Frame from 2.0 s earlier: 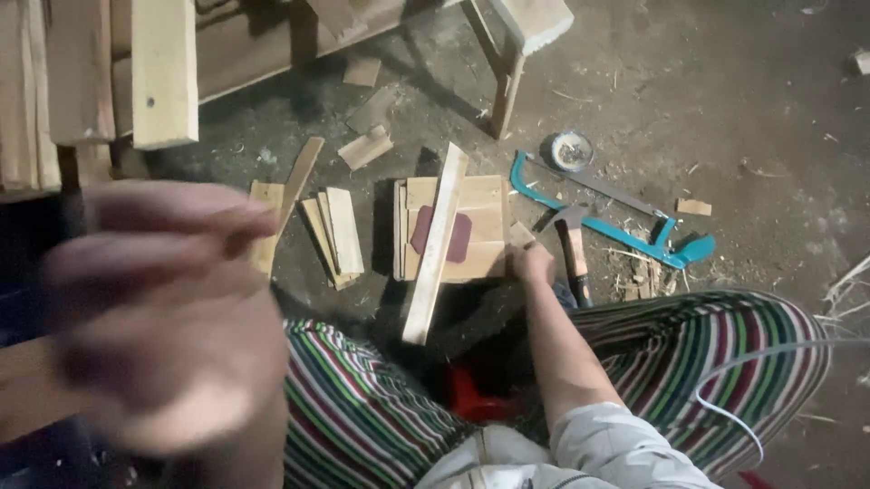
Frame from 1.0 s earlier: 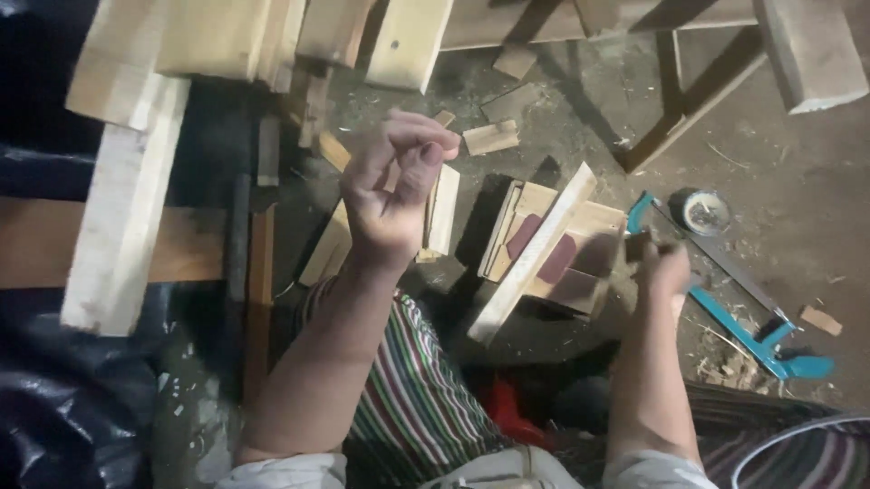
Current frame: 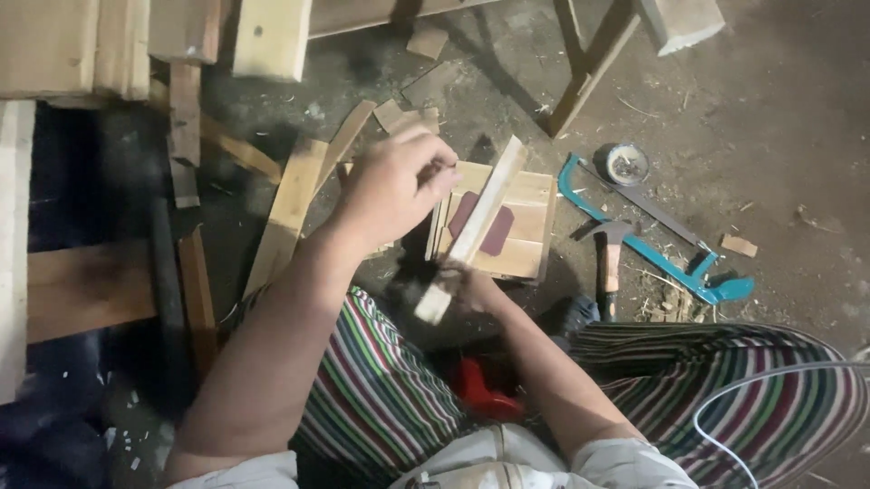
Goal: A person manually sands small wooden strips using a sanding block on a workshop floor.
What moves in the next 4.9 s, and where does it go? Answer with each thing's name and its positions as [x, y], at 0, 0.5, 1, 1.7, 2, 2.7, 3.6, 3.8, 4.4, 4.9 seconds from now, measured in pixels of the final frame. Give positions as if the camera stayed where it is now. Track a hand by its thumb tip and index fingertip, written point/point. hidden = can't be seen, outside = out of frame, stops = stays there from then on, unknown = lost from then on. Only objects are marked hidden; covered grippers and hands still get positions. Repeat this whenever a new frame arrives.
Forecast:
long pale wooden strip: [470, 230] [484, 177] [431, 171] [409, 154] [419, 157] [427, 141] [449, 155] [451, 157] [444, 157] [418, 163]
maroon sandpaper with white backing: [481, 223] [481, 223] [478, 212] [514, 200] [544, 192] [552, 198] [499, 171] [454, 128] [456, 138] [490, 178]
left hand: [447, 171]/[448, 166] [431, 215]/[409, 192] [357, 165]/[360, 160] [351, 119]/[344, 131] [361, 111]/[355, 130] [366, 98]/[361, 118] [439, 86]/[431, 89] [453, 74]/[454, 82] [427, 82]/[432, 96] [400, 112]/[381, 115]
right hand: [442, 289]/[439, 264] [452, 213]/[453, 204] [452, 240]/[457, 227] [511, 217]/[534, 197] [541, 205]/[552, 203] [544, 223]/[537, 209] [502, 196]/[496, 179] [471, 181]/[452, 148] [469, 185]/[450, 156] [492, 204]/[485, 188]

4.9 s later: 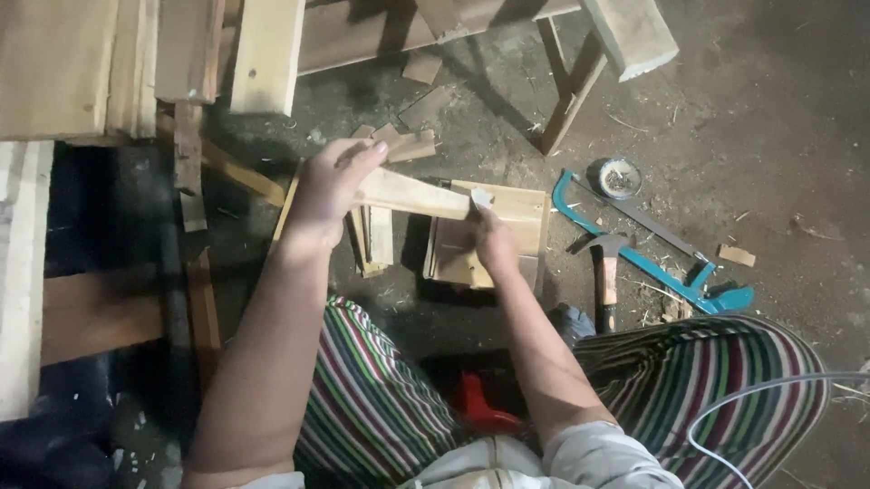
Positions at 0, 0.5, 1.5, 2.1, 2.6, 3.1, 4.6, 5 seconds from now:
long pale wooden strip: [405, 194] [413, 186] [418, 196] [411, 188] [425, 174] [405, 178] [414, 180] [422, 177]
maroon sandpaper with white backing: [481, 201] [423, 174] [459, 180] [441, 164] [454, 157] [415, 141] [426, 167] [418, 165]
left hand: [389, 147]/[372, 149] [413, 140]/[389, 168] [353, 119]/[395, 112] [368, 103]/[376, 127] [406, 165]/[409, 126] [393, 187]/[403, 176] [366, 132]/[371, 125] [368, 136]/[364, 127]
right hand: [484, 225]/[476, 210] [452, 205]/[442, 200] [440, 196]/[433, 174] [453, 200]/[441, 168] [454, 200]/[452, 171] [416, 199]/[409, 149] [438, 198]/[422, 172] [438, 209]/[412, 182]

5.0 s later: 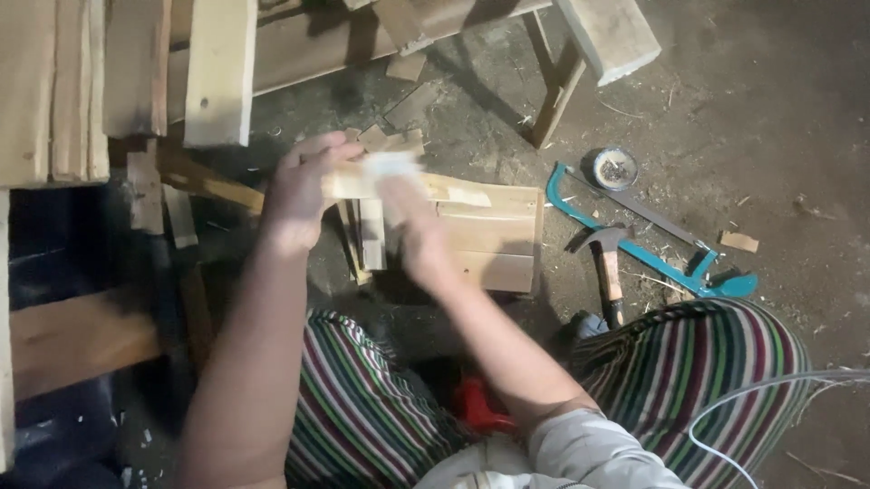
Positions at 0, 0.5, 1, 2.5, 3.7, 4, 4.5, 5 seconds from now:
long pale wooden strip: [397, 185] [397, 187] [402, 195] [383, 197] [393, 203] [416, 195] [408, 195] [422, 184]
maroon sandpaper with white backing: [391, 173] [474, 191] [486, 187] [415, 181] [440, 200] [415, 220] [480, 235] [462, 225]
left hand: [338, 146]/[336, 137] [345, 161]/[339, 150] [358, 172]/[360, 163] [296, 127]/[341, 131] [365, 180]/[359, 186] [392, 219]/[370, 197] [375, 224]/[358, 206] [366, 231]/[357, 231]
right hand: [413, 217]/[387, 189] [476, 204]/[474, 191] [481, 214]/[479, 194] [399, 187]/[407, 169] [449, 220]/[435, 200] [429, 237]/[417, 228] [465, 266]/[466, 237] [450, 258]/[446, 233]

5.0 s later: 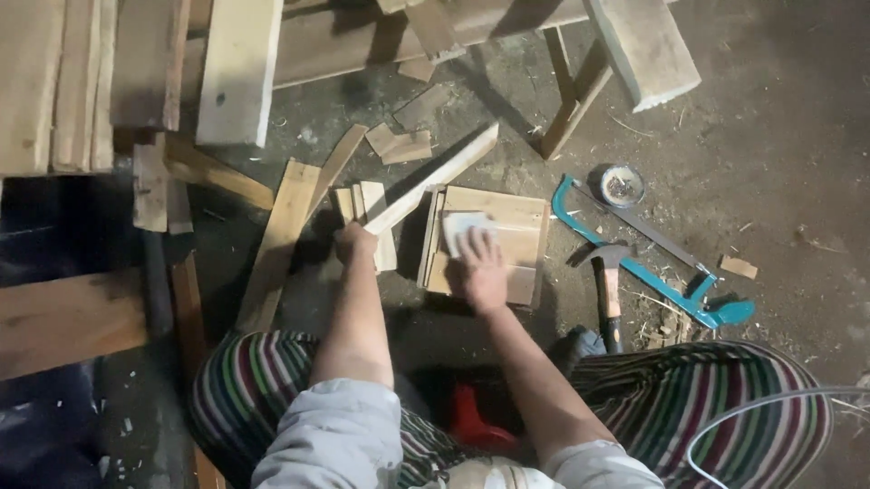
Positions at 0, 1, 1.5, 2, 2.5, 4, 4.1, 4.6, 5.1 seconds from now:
long pale wooden strip: [427, 183] [470, 172] [436, 194] [422, 216] [442, 236] [342, 223] [340, 231] [453, 199] [461, 185]
maroon sandpaper with white backing: [469, 232] [445, 222] [362, 266] [594, 237] [408, 207] [512, 234] [520, 244] stops
left hand: [366, 229]/[356, 229] [381, 225]/[392, 218] [349, 193]/[350, 195] [354, 176]/[348, 200] [374, 160]/[394, 132] [264, 196]/[263, 187] [255, 220]/[252, 211] [420, 300]/[411, 283] [441, 292]/[429, 291]
right hand: [455, 266]/[453, 239] [444, 213]/[433, 194] [374, 281]/[357, 261] [565, 237]/[579, 214] [409, 227]/[408, 185] [490, 240]/[500, 219] [456, 244]/[463, 234] [447, 246]/[448, 241] [463, 227]/[468, 219]

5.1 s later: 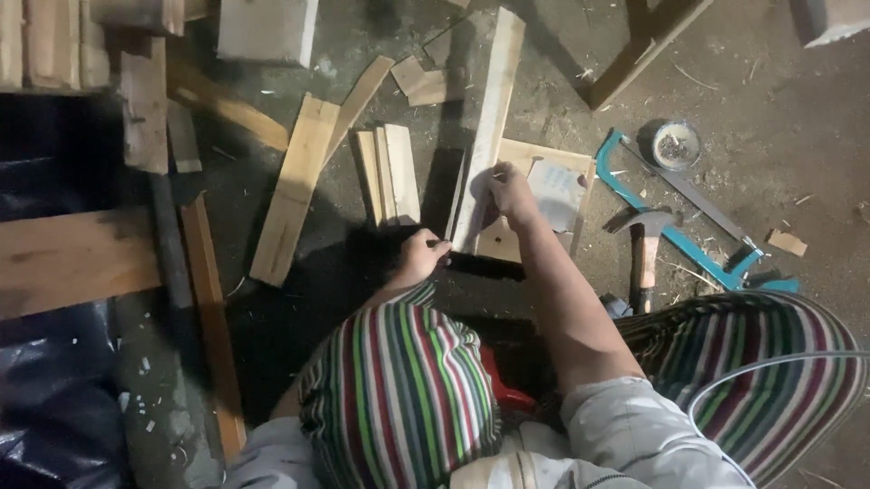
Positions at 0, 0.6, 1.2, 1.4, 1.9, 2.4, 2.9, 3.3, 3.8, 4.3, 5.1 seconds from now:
right hand: [485, 178]/[490, 171] [487, 184]/[493, 169] [483, 186]/[491, 168] [485, 185]/[491, 172] [472, 205]/[480, 173] [475, 202]/[474, 177] [474, 202]/[476, 191] [477, 204]/[476, 180] [477, 201]/[480, 182] [477, 208]/[480, 173] [473, 211]/[472, 172]

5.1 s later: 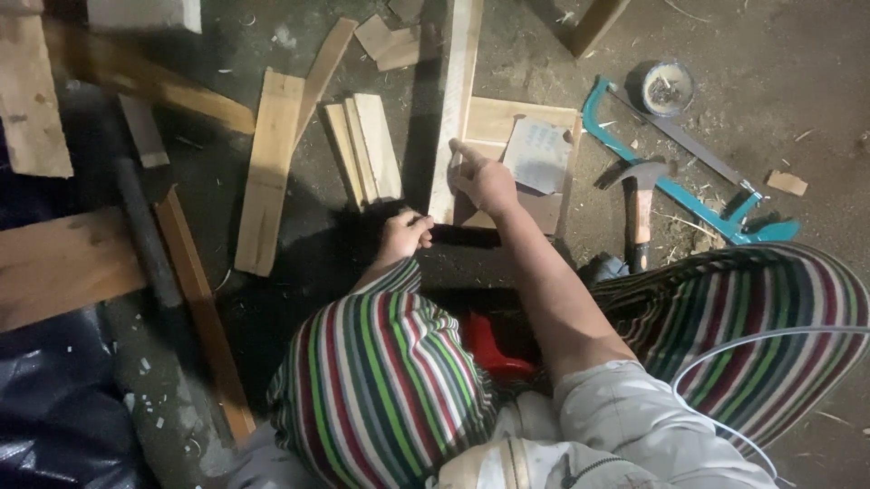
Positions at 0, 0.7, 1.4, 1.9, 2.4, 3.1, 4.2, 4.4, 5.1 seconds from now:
long pale wooden strip: [455, 102] [456, 100] [452, 104] [392, 115] [435, 100] [429, 91] [433, 82] [435, 76] [440, 59]
maroon sandpaper with white backing: [537, 155] [537, 155] [537, 155] [532, 140] [502, 113] [473, 82] [481, 70] [482, 57] [486, 48]
left hand: [431, 220]/[428, 226] [437, 220]/[447, 231] [419, 209]/[417, 213] [317, 139]/[318, 136] [390, 38]/[388, 60] [390, 31]/[381, 39] [405, 10]/[401, 54] outside/[399, 41] [432, 10]/[408, 28]
right hand: [458, 185]/[454, 144] [457, 185]/[454, 144] [479, 167]/[477, 145] [522, 164]/[526, 145] [484, 143]/[488, 94] [454, 114]/[455, 81] [468, 122]/[457, 65] [468, 117]/[455, 62] [463, 118]/[454, 58]

